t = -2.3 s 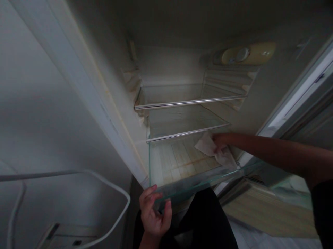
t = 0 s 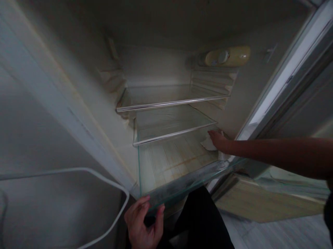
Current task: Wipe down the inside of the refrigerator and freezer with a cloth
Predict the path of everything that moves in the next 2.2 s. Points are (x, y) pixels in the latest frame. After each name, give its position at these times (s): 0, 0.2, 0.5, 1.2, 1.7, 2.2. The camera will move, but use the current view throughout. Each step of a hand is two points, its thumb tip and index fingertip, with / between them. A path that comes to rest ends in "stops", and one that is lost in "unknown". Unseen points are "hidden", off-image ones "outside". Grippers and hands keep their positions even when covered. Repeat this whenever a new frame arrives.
white cloth: (212, 144) (218, 153) (215, 158) (204, 174) (244, 157) (221, 181)
clear green-tinted crisper drawer: (180, 165) (179, 162) (180, 164) (180, 163) (179, 161) (176, 134)
left hand: (158, 204)/(149, 202) (158, 204)/(149, 202) (159, 203)/(150, 199) (160, 203)/(143, 206) (207, 197)/(211, 183) (192, 159)/(189, 144)
right hand: (214, 148)/(206, 139) (225, 159)/(223, 157) unknown

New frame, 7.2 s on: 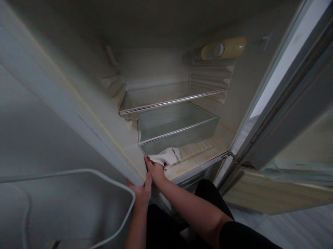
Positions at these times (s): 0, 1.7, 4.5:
white cloth: (165, 158) (172, 171) (238, 92)
left hand: (149, 173)/(139, 170) (149, 173)/(141, 173) (155, 185)/(145, 182)
right hand: (147, 155)/(146, 159) (175, 174)/(167, 171) (221, 103)/(226, 92)

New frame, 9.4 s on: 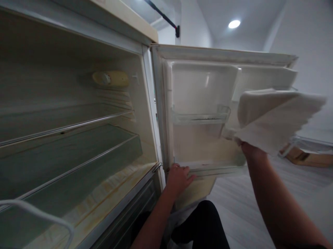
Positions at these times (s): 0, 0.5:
refrigerator door: (221, 114) (236, 120)
left hand: (195, 176)/(187, 175) (189, 186)/(180, 183)

